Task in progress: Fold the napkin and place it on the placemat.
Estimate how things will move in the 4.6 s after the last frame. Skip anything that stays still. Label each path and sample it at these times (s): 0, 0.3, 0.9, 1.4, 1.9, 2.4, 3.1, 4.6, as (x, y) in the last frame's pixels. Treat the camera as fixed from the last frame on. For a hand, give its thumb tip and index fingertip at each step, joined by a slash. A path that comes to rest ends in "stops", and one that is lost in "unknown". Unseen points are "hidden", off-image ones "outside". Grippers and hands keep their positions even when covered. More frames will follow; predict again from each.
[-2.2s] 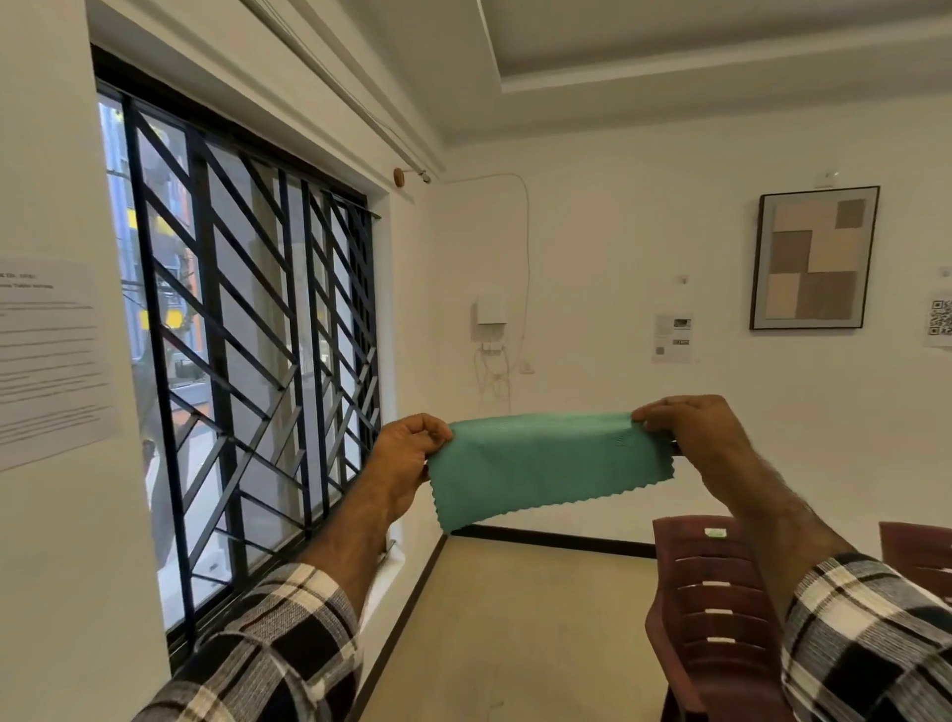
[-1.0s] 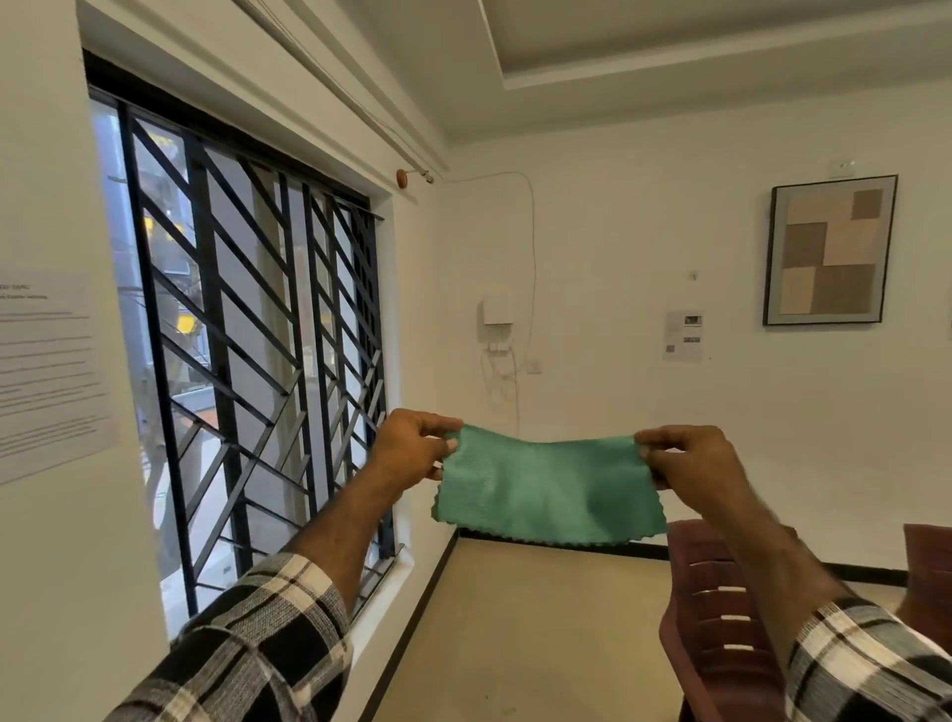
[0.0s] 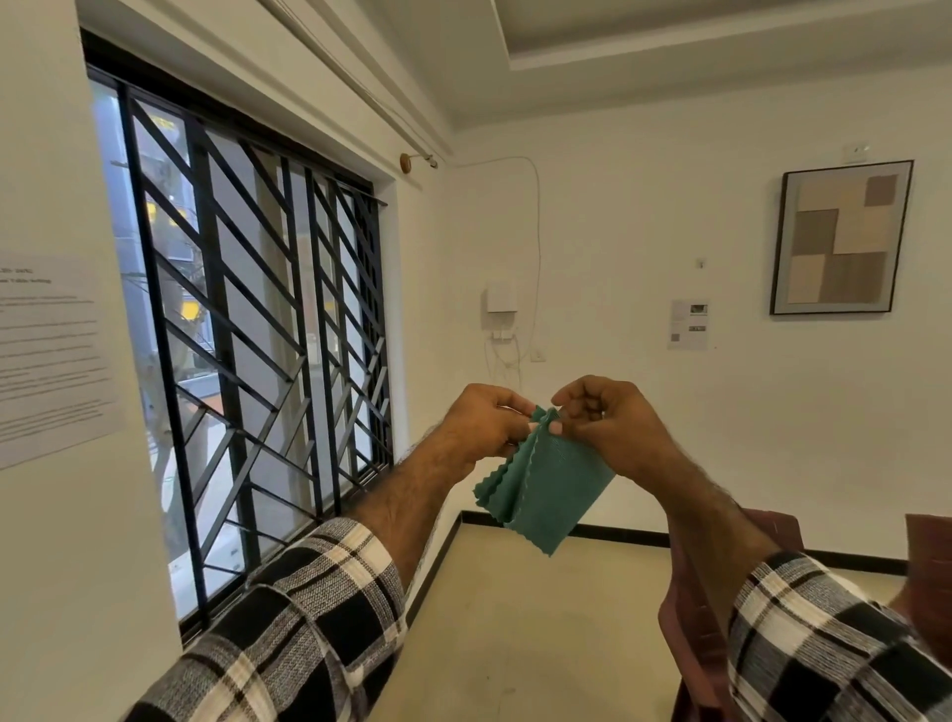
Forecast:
teal green cloth napkin: (547, 485) (556, 496) (509, 472) (511, 469) (559, 485) (582, 506) (554, 514) (574, 485)
left hand: (529, 433)/(532, 422) (532, 434)/(540, 427) (503, 416)/(501, 403) (474, 424)/(473, 418) (519, 460)/(507, 449) (566, 476)/(551, 469) (563, 460)/(556, 474) (549, 480)/(527, 454)
right hand: (551, 427)/(556, 408) (547, 431)/(555, 407) (559, 451)/(573, 459) (572, 423)/(569, 427) (559, 420)/(561, 409) (579, 439)/(581, 430) (593, 475)/(591, 480) (618, 489)/(626, 482)

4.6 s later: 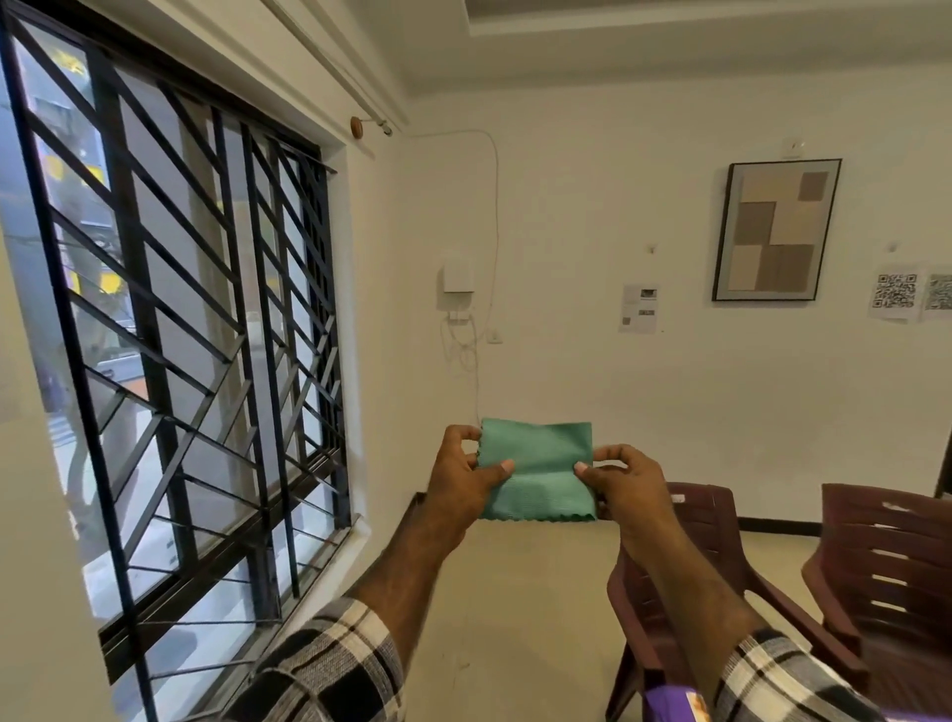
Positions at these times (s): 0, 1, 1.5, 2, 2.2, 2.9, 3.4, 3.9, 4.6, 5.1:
teal green cloth napkin: (537, 470) (556, 552) outside outside outside outside outside outside stops
left hand: (511, 466)/(488, 439) (526, 590)/(527, 509) outside outside outside outside outside outside unknown
right hand: (580, 473)/(589, 466) (600, 576)/(598, 513) outside outside outside outside outside outside unknown

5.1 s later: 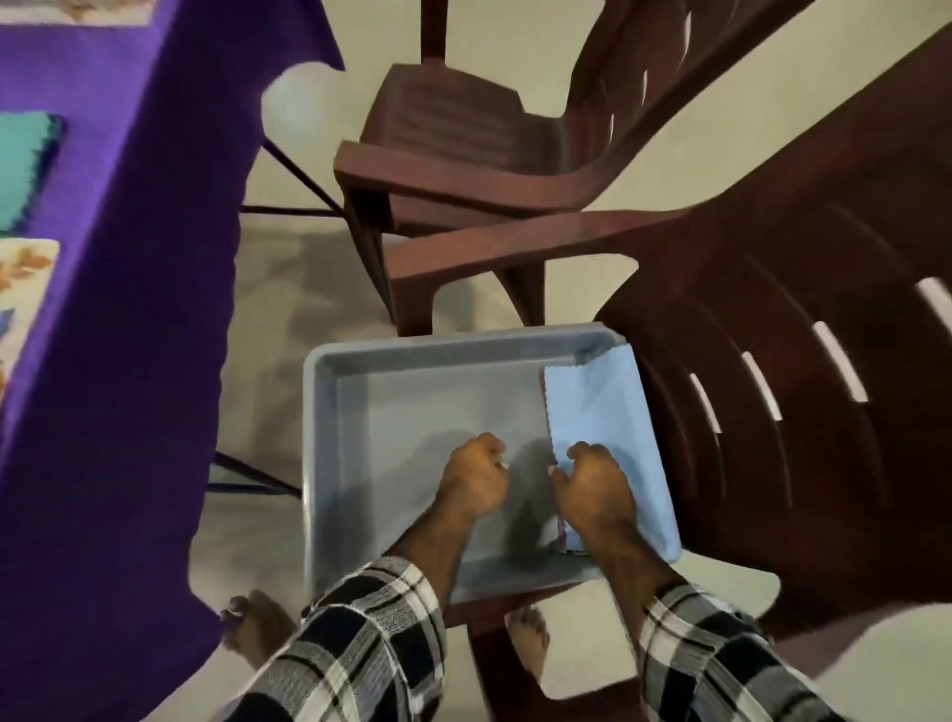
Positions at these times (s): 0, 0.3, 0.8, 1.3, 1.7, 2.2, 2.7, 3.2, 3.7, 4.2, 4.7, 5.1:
light blue cloth napkin: (607, 432) (608, 422) (623, 441) (623, 436) (640, 486) (439, 536) outside hidden hidden hidden hidden hidden
left hand: (498, 468)/(501, 457) (511, 458)/(521, 454) (589, 448)/(588, 449) (572, 448)/(574, 452) (534, 422)/(529, 437) (414, 509)/(406, 531) outside unknown
right hand: (557, 465)/(570, 456) (574, 449)/(570, 461) (593, 447)/(597, 445) (591, 451)/(603, 461) (592, 434)/(609, 449) (541, 424)/(520, 390) outside unknown

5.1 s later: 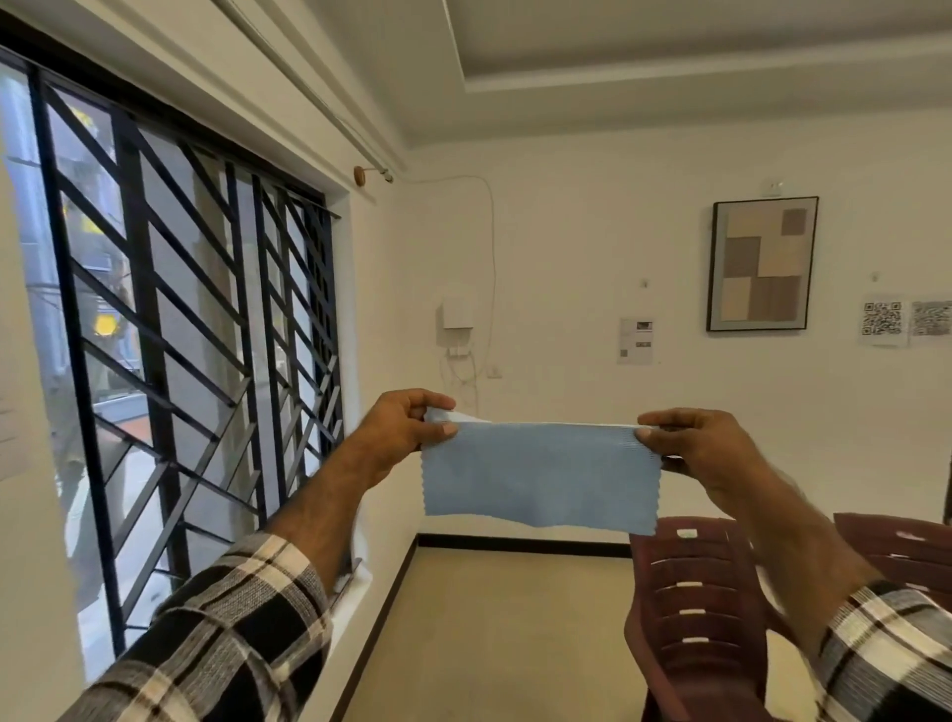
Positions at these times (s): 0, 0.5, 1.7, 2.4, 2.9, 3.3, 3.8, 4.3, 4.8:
light blue cloth napkin: (541, 475) (562, 451) (505, 457) (428, 543) (433, 465) (522, 521) (611, 557) (567, 563) (500, 598)
left hand: (455, 431)/(453, 409) (455, 381)/(456, 394) (433, 351)/(433, 361) (465, 393)/(467, 399) (385, 331)/(389, 342) (415, 562)/(413, 557) (585, 577)/(576, 578) (524, 476)/(508, 497) (517, 498)/(498, 503)
right hand: (640, 434)/(639, 425) (678, 407)/(674, 423) (646, 479)/(641, 483) (482, 501)/(479, 505) (538, 506)/(533, 522) (550, 415)/(545, 426) (599, 421)/(597, 423) (677, 542)/(671, 538) (552, 481)/(548, 491)

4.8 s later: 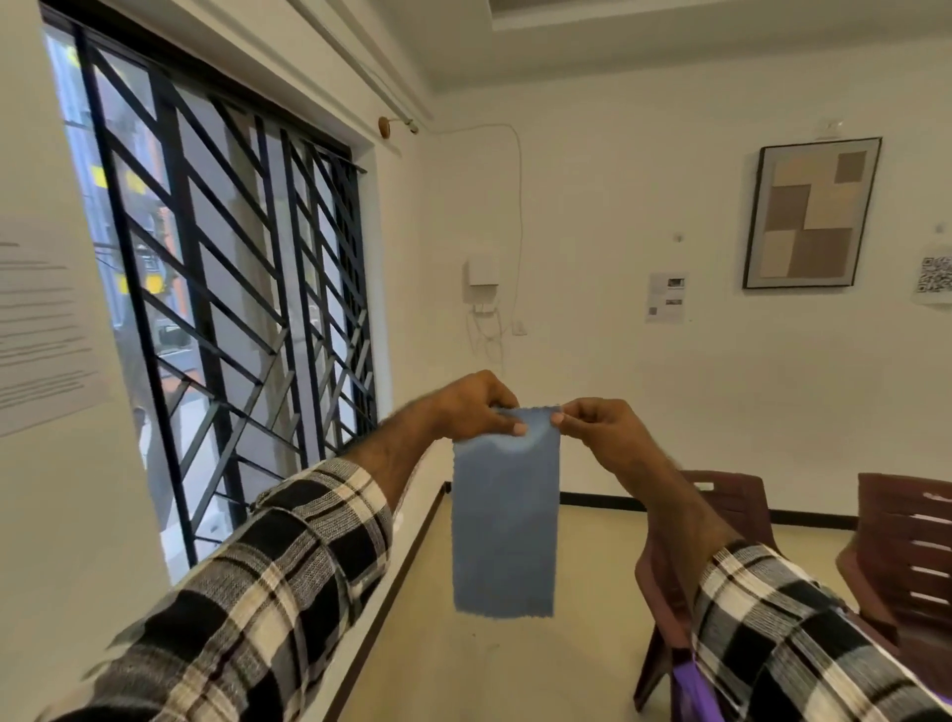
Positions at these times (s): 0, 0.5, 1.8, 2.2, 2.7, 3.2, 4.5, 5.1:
light blue cloth napkin: (506, 514) (530, 502) (501, 464) (544, 532) (507, 527) (549, 531) (537, 488) (546, 514)
left hand: (524, 430)/(506, 434) (511, 448)/(498, 445) (390, 494)/(393, 498) (498, 433)/(495, 429) (517, 424)/(514, 434) (520, 543)/(523, 534) (456, 485)/(456, 458) (470, 498)/(468, 453)
right hand: (557, 416)/(553, 426) (532, 410)/(531, 414) (569, 397)/(573, 400) (501, 436)/(513, 420) (548, 471)/(560, 458) (537, 415)/(544, 418) (629, 495)/(625, 457) (635, 515)/(632, 463)

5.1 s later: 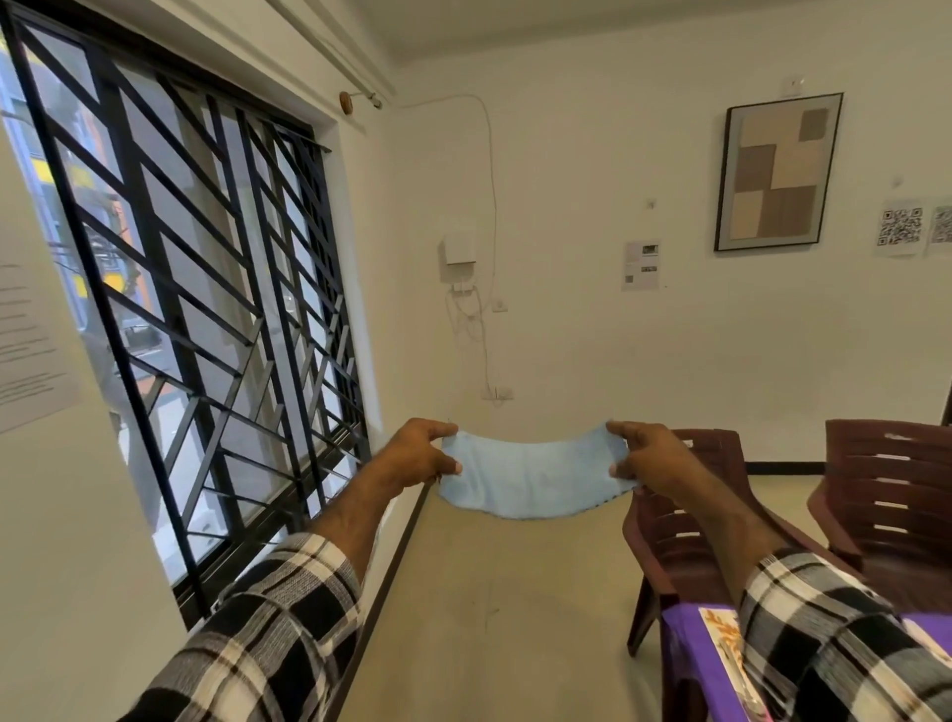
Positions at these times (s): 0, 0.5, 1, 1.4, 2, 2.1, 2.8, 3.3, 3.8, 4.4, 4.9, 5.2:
light blue cloth napkin: (534, 478) (540, 489) (539, 471) (529, 481) (520, 490) (523, 484) (536, 482) (518, 474) (510, 464) (554, 505) (561, 511) (587, 495)
left hand: (459, 469)/(455, 426) (488, 457)/(499, 417) (531, 445)/(530, 402) (525, 442)/(525, 402) (521, 431)/(519, 416) (521, 430)/(520, 418) (527, 415)/(533, 415) (508, 420)/(507, 407) (472, 421)/(479, 431) (534, 464)/(525, 445) (560, 459)/(559, 462) (562, 520)/(559, 509)
right hand: (619, 472)/(614, 424) (589, 442)/(579, 426) (559, 426)/(549, 411) (543, 421)/(561, 414) (545, 423)/(545, 421) (553, 421)/(545, 418) (539, 410)/(552, 389) (550, 437)/(553, 434) (537, 449)/(531, 456) (551, 461)/(552, 465) (576, 489)/(580, 488) (597, 451)/(601, 457)

